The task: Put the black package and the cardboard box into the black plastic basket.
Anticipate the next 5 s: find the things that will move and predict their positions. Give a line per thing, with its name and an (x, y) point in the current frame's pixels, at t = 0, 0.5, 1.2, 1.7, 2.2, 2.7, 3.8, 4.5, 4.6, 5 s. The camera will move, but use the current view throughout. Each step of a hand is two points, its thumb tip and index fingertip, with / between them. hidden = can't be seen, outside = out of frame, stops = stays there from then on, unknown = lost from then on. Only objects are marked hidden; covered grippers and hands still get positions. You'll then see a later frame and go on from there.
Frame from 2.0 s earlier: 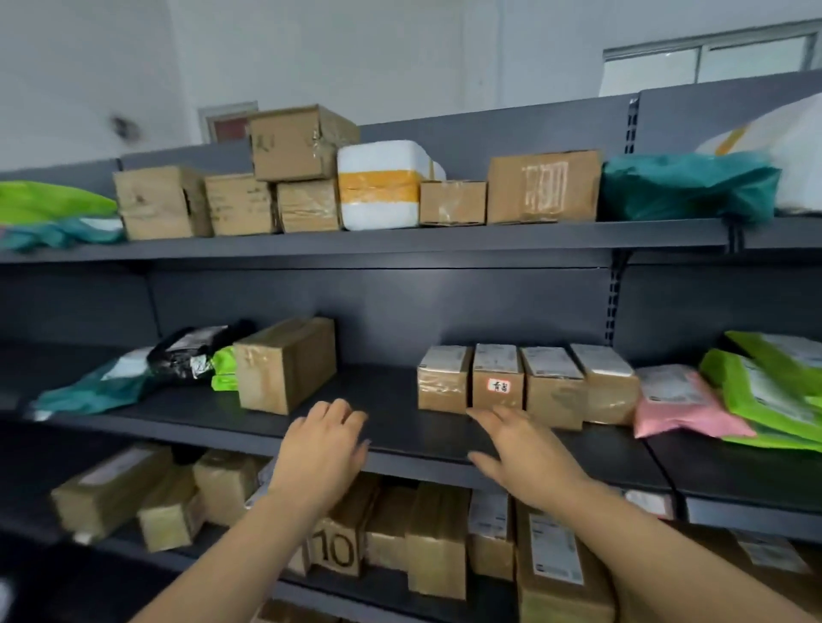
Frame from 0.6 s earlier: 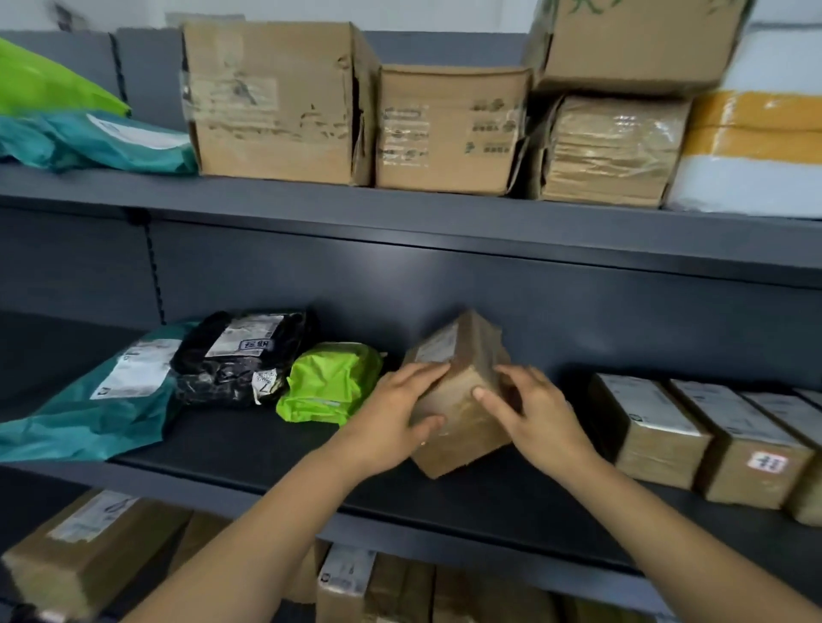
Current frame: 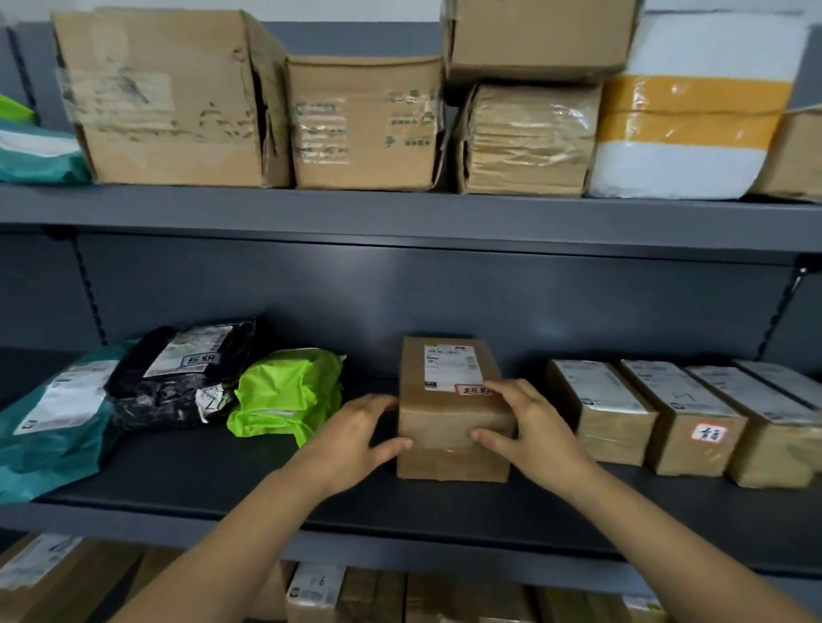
large cardboard box with red sticker: (452, 409) (493, 405) (480, 404) (476, 404) (476, 404) (476, 404) (476, 404) (476, 404) (476, 404) (483, 401)
black plastic package: (182, 372) (182, 372) (182, 372) (182, 372) (182, 372) (182, 372) (197, 378) (292, 358) (303, 362) (306, 383)
larger lime green mailer: (290, 384) (290, 384) (308, 383) (299, 353) (351, 411) (354, 417) (400, 421) stops
small lime green mailer: (266, 423) (266, 423) (266, 423) (266, 423) (266, 423) (290, 408) (345, 427) stops
left hand: (413, 438)/(402, 392) (459, 438)/(445, 371) (307, 398)/(291, 363) (279, 358)/(275, 359) (321, 440)/(308, 450) (288, 439)/(300, 396) (160, 372)/(136, 389) (242, 364)/(223, 335) (257, 368)/(230, 339) (264, 388)/(226, 361)
right hand: (469, 430)/(477, 375) (479, 409)/(496, 373) (456, 417)/(472, 375) (351, 422)/(379, 370) (349, 466)/(360, 407) (341, 468)/(321, 411) (195, 378)/(212, 376) (386, 371)/(414, 343) (437, 389)/(480, 350) (457, 436)/(501, 393)

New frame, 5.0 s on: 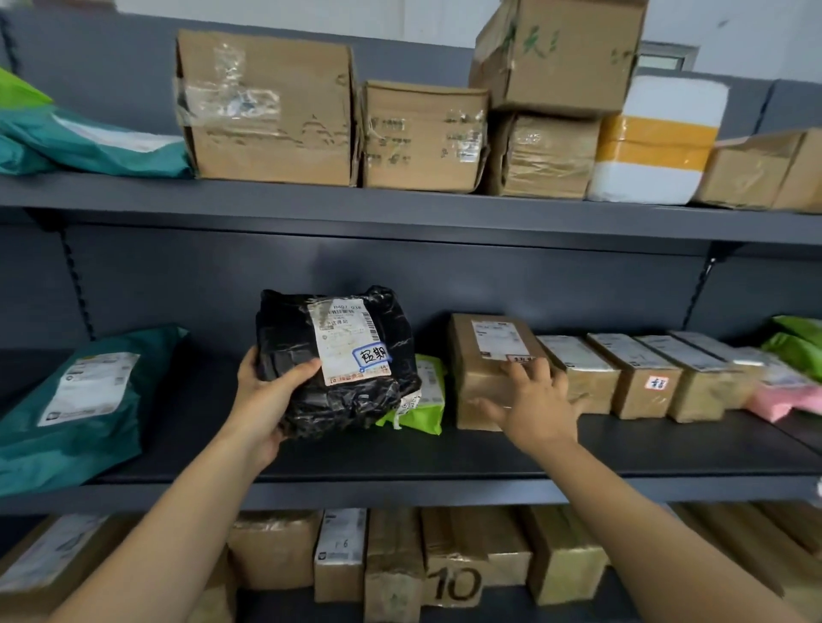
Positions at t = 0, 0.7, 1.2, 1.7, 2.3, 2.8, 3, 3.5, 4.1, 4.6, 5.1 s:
large cardboard box with red sticker: (495, 366) (501, 372) (505, 380) (597, 387) (606, 569) hidden hidden hidden hidden hidden hidden
black plastic package: (337, 361) (367, 356) (362, 369) (381, 415) (407, 508) outside outside hidden hidden hidden hidden
left hand: (318, 361)/(268, 342) (355, 356)/(304, 331) (351, 369)/(291, 339) (379, 418)/(288, 384) (437, 536)/(356, 456) outside outside unknown
right hand: (477, 395)/(507, 359) (465, 387)/(518, 354) (479, 400)/(516, 369) (579, 426)/(641, 387) outside/(751, 592) unknown

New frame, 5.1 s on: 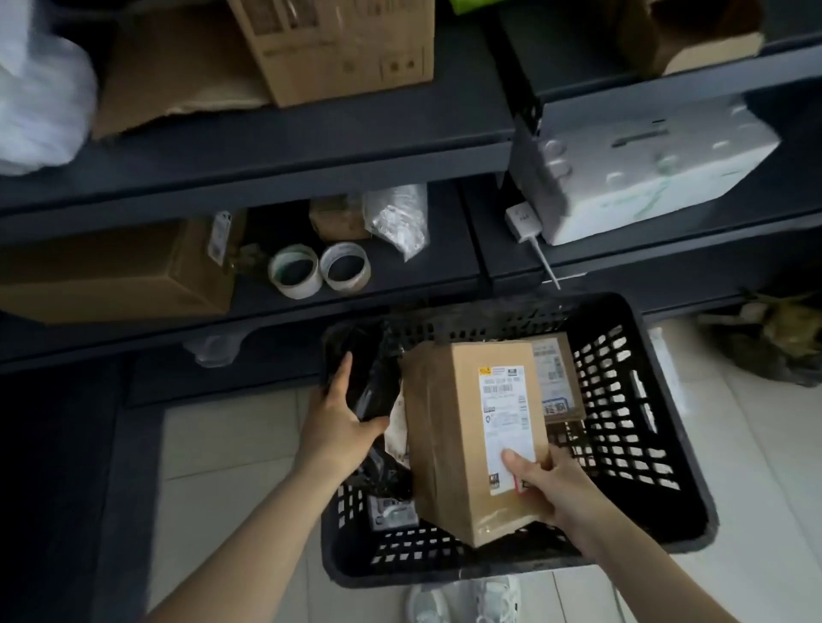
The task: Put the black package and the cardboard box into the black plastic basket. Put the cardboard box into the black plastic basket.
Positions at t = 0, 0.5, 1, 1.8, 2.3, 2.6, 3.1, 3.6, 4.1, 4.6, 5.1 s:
large cardboard box with red sticker: (474, 438) (477, 409) (455, 398) (448, 379) (438, 380) stops
black plastic package: (379, 417) (344, 380) (304, 380) (287, 397) (379, 400) (525, 398) (591, 444) (576, 460) (567, 463) (562, 463) (570, 466)
left hand: (388, 414)/(347, 344) (336, 395)/(281, 333) (297, 408)/(228, 341) (273, 428)/(216, 370) (361, 434)/(306, 363) (501, 424)/(456, 342) (536, 458)/(514, 418) (470, 475)/(478, 436) (453, 479)/(476, 425) (443, 467)/(469, 424) (418, 460)/(433, 420)
right hand: (500, 461)/(502, 446) (469, 455)/(493, 450) (440, 435)/(445, 457) (422, 408)/(437, 394) (483, 425)/(484, 414) (560, 410)/(551, 379) (647, 430)/(643, 375) (581, 437)/(594, 368) (572, 462)/(607, 390) (569, 462)/(620, 410) (588, 480)/(603, 409)

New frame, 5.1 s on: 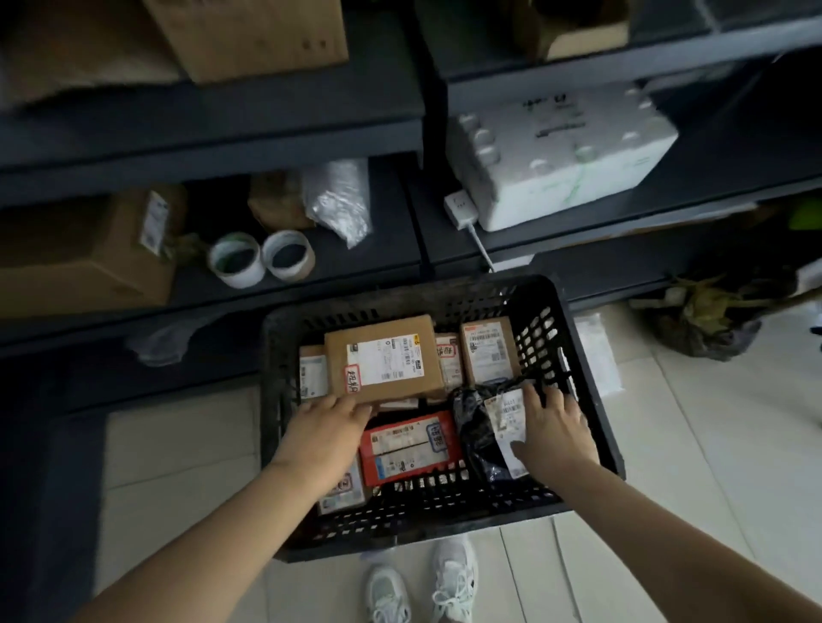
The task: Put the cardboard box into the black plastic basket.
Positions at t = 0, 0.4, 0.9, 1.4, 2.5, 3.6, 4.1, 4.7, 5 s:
left hand: (355, 432)/(371, 394) outside unknown
right hand: (513, 440)/(527, 376) (276, 366)/(281, 216) unknown

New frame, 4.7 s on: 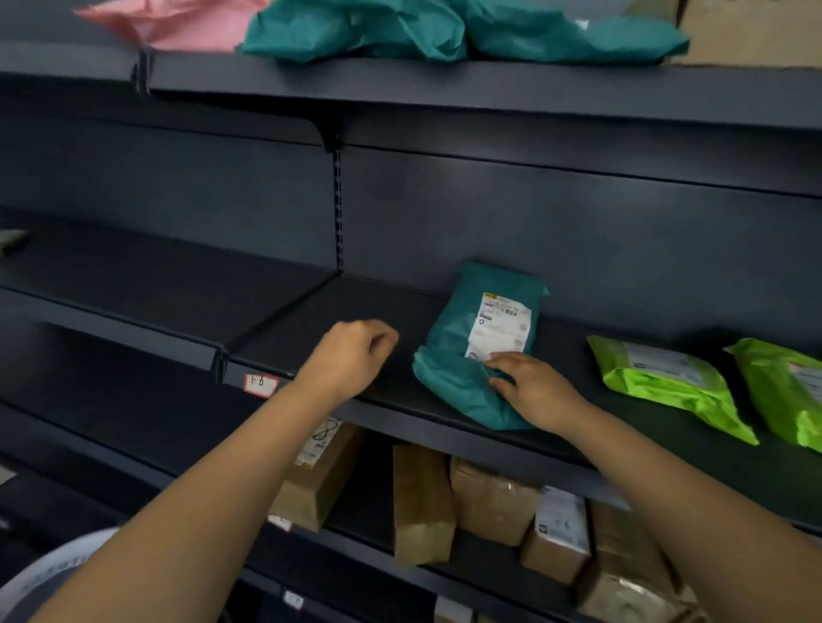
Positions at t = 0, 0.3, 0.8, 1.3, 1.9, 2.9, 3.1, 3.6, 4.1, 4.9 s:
small cardboard box with red sticker: (423, 504) (423, 504) (423, 504) (423, 504) (423, 496) (388, 495) (388, 492) (391, 513) (384, 485) (340, 491)
left hand: (391, 334)/(397, 331) (365, 374)/(373, 370) (279, 532)/(294, 513) (272, 596)/(284, 569) (292, 495)/(300, 454) (314, 492)/(317, 454) (313, 493)/(316, 461) (358, 523)/(356, 486) (380, 492)/(349, 445) (340, 503)/(309, 449)
right hand: (486, 378)/(479, 360) (490, 369)/(477, 352) (511, 510)/(485, 485) outside/(459, 568) (385, 534)/(453, 503) (368, 538)/(401, 488) (347, 524)/(405, 483) (351, 558)/(420, 499) (459, 498)/(505, 473) (449, 490)/(495, 483)

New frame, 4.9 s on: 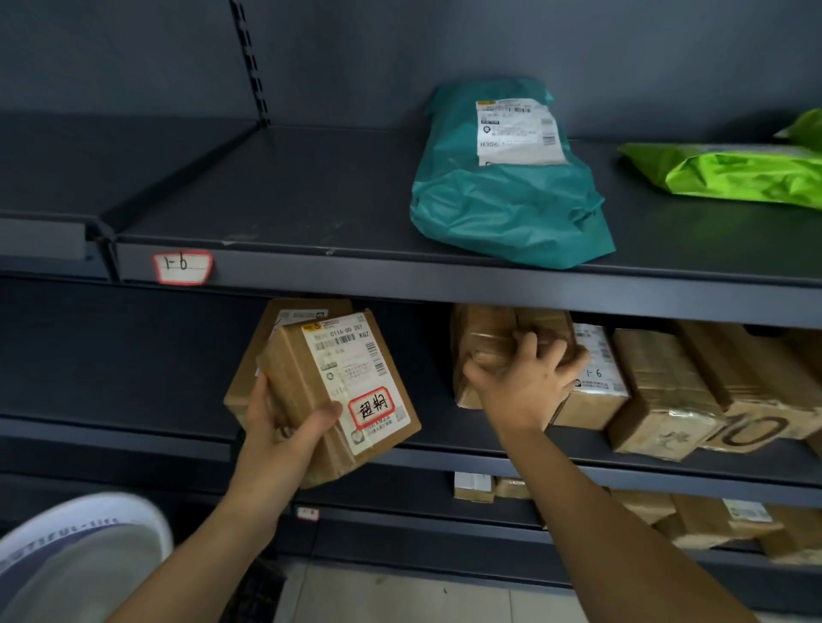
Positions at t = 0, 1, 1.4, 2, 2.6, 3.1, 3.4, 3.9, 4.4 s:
small cardboard box with red sticker: (340, 394) (267, 404) (269, 409) (506, 429) (531, 443) (557, 445) (574, 451) (558, 441) (684, 451)
heavily taped cardboard box: (511, 353) (437, 376) (437, 376) (516, 348) stops
small box labeled 1-6: (592, 378) (592, 378) (592, 378) (592, 373) (565, 373) (552, 389) (552, 389) (552, 389) hidden
narrow taped cardboard box: (663, 392) (663, 392) (663, 392) (663, 392) (663, 392) (654, 379) (623, 380) (611, 392) (651, 412)
left hand: (353, 405)/(287, 351) (257, 406)/(223, 366) (255, 410)/(228, 368) (514, 476)/(416, 365) (530, 460)/(477, 404) (564, 469)/(490, 406) (588, 467)/(503, 407) (575, 465)/(488, 398) (714, 475)/(590, 375)
right hand: (470, 366)/(520, 347) (483, 442)/(468, 355) (417, 451)/(410, 390) (607, 435)/(613, 371) (586, 426)/(567, 363) (613, 407)/(641, 363) (612, 425)/(617, 378) (592, 468)/(599, 407) (698, 434)/(683, 387)

